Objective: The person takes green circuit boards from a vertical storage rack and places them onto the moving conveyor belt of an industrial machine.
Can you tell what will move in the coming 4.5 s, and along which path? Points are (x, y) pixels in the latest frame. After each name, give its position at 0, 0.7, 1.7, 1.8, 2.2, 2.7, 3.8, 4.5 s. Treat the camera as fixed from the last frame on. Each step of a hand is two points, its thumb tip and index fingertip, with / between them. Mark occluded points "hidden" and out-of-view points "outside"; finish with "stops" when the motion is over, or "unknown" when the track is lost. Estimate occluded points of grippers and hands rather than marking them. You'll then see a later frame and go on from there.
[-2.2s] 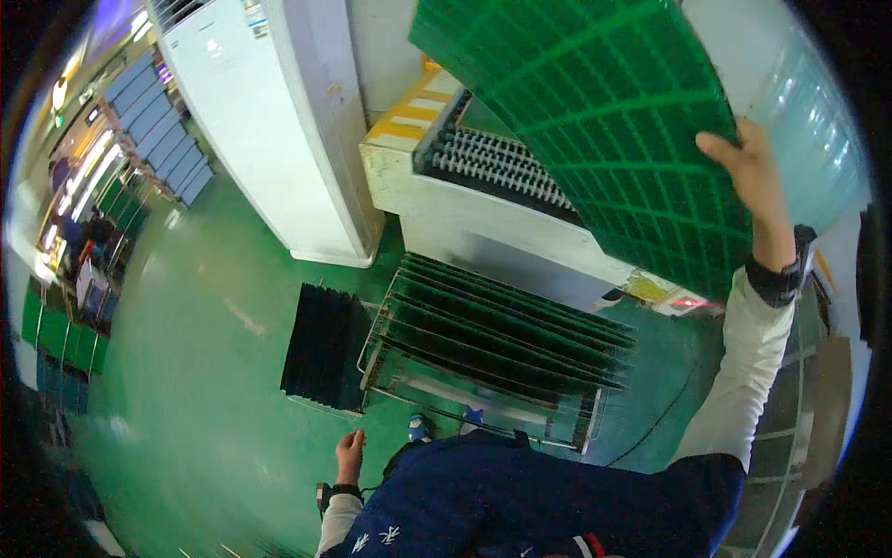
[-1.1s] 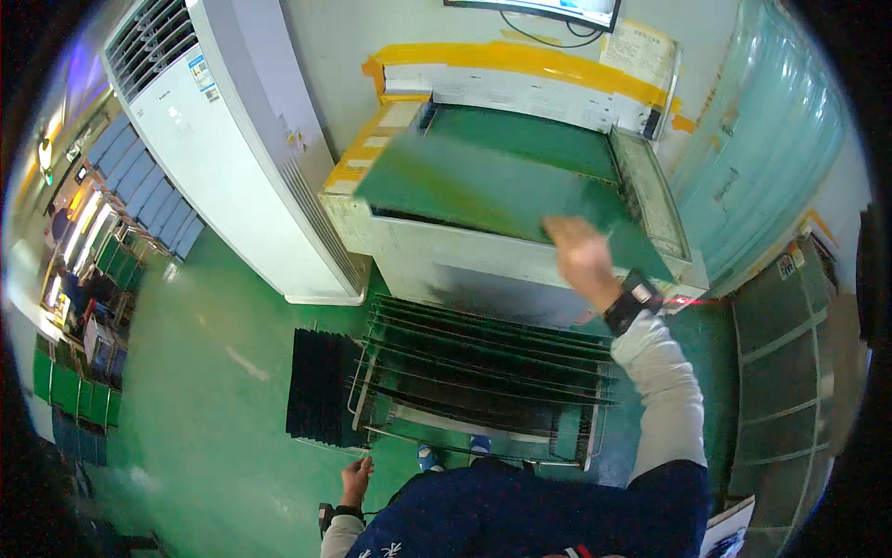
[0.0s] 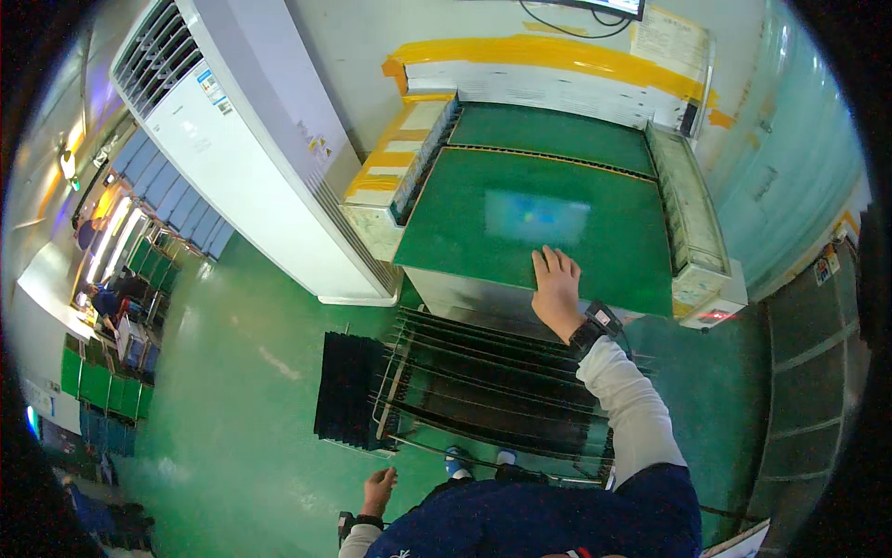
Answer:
large green circuit board: (537, 223) (537, 218) (557, 207) (559, 206) (541, 183) stops
large green circuit board: hidden hidden hidden hidden hidden (525, 331) (521, 316) (537, 300)
left hand: (392, 471)/(393, 472) (393, 472)/(395, 475) (381, 464)/(384, 468) (378, 462)/(382, 467) (378, 452)/(383, 456) (387, 466)/(390, 467) (419, 506)/(418, 506) (412, 498)/(410, 495)
right hand: (543, 285)/(540, 254) (542, 279)/(539, 249) (544, 264)/(543, 238) (542, 263)/(542, 238) (520, 324)/(531, 304) (529, 336)/(548, 339) (558, 322)/(562, 318) (569, 310)/(573, 306)

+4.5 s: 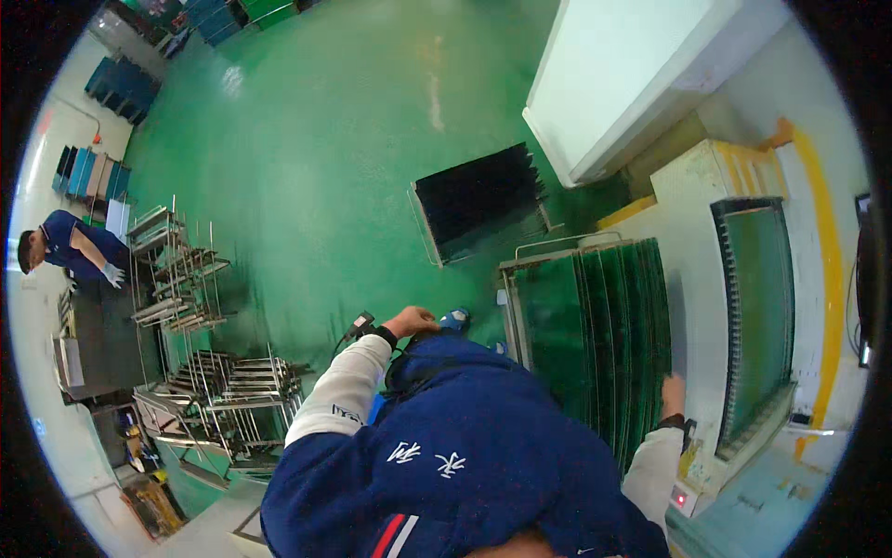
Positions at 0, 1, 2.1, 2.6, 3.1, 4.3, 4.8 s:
large green circuit board: (663, 342) (670, 336) (805, 337) (725, 347) (716, 340) (729, 343) (736, 347)
left hand: (439, 328)/(433, 320) (531, 282)/(523, 262) (450, 290)/(449, 290) (446, 279)/(444, 280) (454, 278)/(454, 279) (456, 287)/(454, 288) (459, 290)/(459, 287)
right hand: (666, 375)/(667, 375) (673, 371)/(675, 373) (809, 464)/(812, 461) (701, 430)/(715, 418) (655, 399)/(684, 390) (672, 384)/(702, 380) (680, 379)/(708, 376)

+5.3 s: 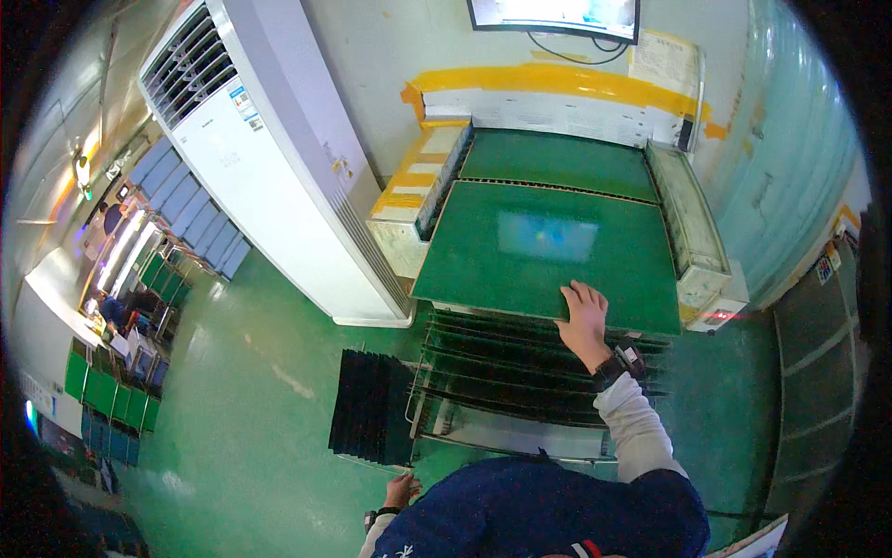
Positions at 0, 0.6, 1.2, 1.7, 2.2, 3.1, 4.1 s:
large green circuit board: (551, 248) (552, 240) (554, 236) (558, 228) (557, 221) (564, 215) (551, 223)
right hand: (562, 319)/(567, 289) (563, 312)/(568, 281) (564, 306)/(569, 274) (565, 298)/(570, 267) (568, 287)/(570, 258) (569, 277)/(571, 250) (538, 381)/(545, 373)

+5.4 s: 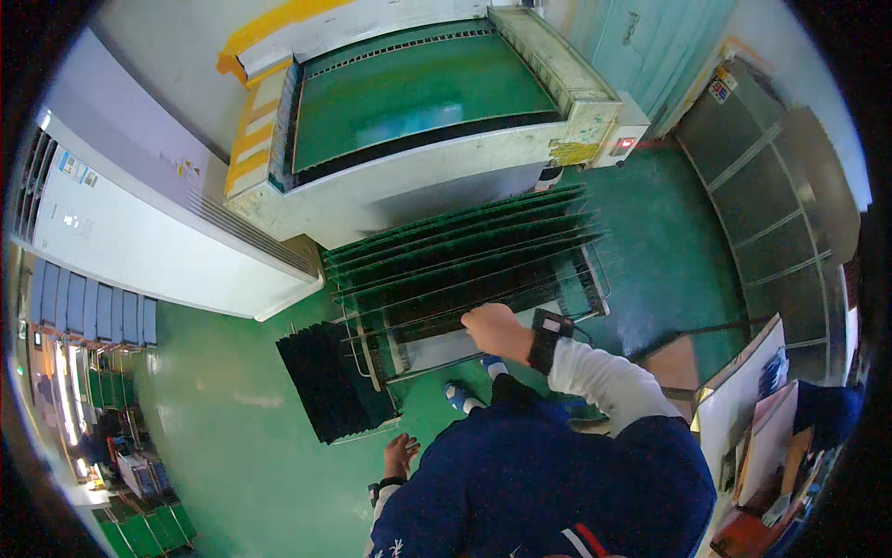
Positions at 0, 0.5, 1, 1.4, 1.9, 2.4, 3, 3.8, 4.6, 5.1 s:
large green circuit board: (467, 318) (432, 334) (457, 125) (437, 209) (440, 200) (437, 186) (433, 169) (431, 165) (426, 155) (420, 146)
left hand: (403, 437)/(406, 434) (402, 440)/(406, 438) (406, 423)/(410, 422) (404, 427)/(409, 425) (408, 419)/(410, 418) stops
right hand: (476, 331)/(472, 324) (479, 322)/(489, 316) (634, 189)/(621, 168) (537, 268)/(535, 255) (513, 258)/(507, 256) (505, 242)/(493, 243) (497, 219)/(487, 223) (490, 220)/(484, 218) (485, 204)/(481, 209) (484, 192)/(478, 196)

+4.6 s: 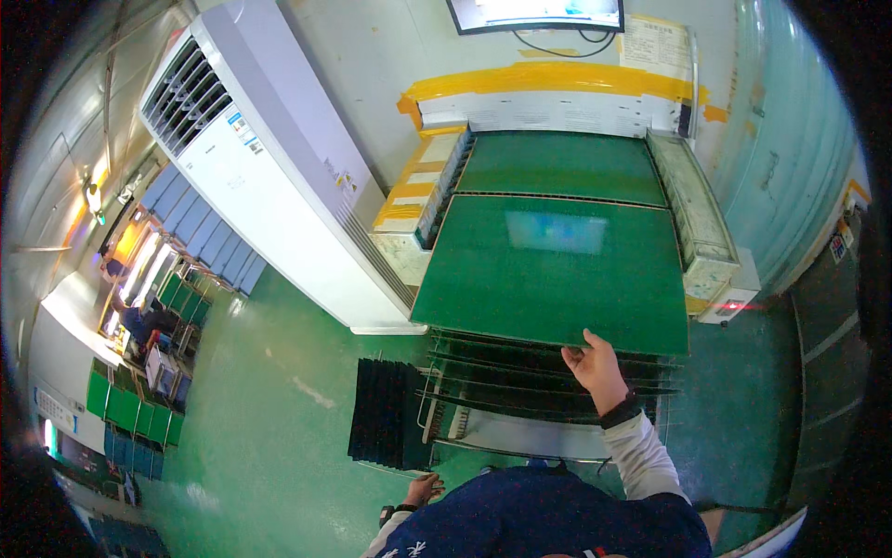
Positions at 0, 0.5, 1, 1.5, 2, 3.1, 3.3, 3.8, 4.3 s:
large green circuit board: (555, 269) (548, 261) (550, 254) (551, 246) (556, 239) (557, 229) (555, 231) (505, 241) (505, 241)
right hand: (587, 332)/(583, 334) (591, 321)/(585, 322) (590, 311)/(587, 313) (592, 304)/(588, 307) (591, 295)/(587, 300) (591, 288)/(586, 293) (592, 292)/(585, 297) (545, 377)/(541, 378) (540, 433)/(546, 424)

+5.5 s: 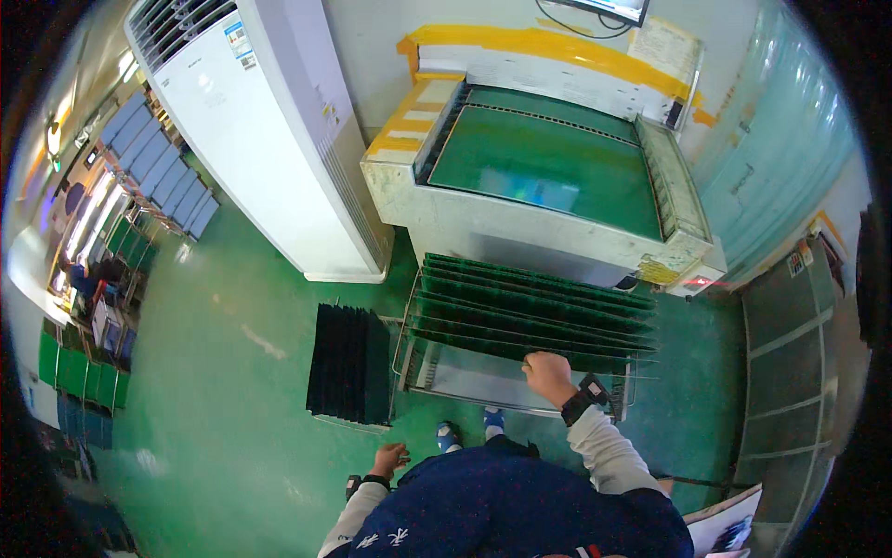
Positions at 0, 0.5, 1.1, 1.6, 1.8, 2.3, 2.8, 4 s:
large green circuit board: (519, 353) (519, 350) (519, 350) (519, 350) (521, 351) (513, 349) (571, 203) (538, 243)
right hand: (526, 369)/(531, 367) (527, 368)/(533, 366) (527, 369)/(532, 365) (527, 369)/(532, 365) (527, 371)/(533, 368) (580, 355)/(591, 350) (637, 326)/(639, 301) (563, 312)/(558, 316)

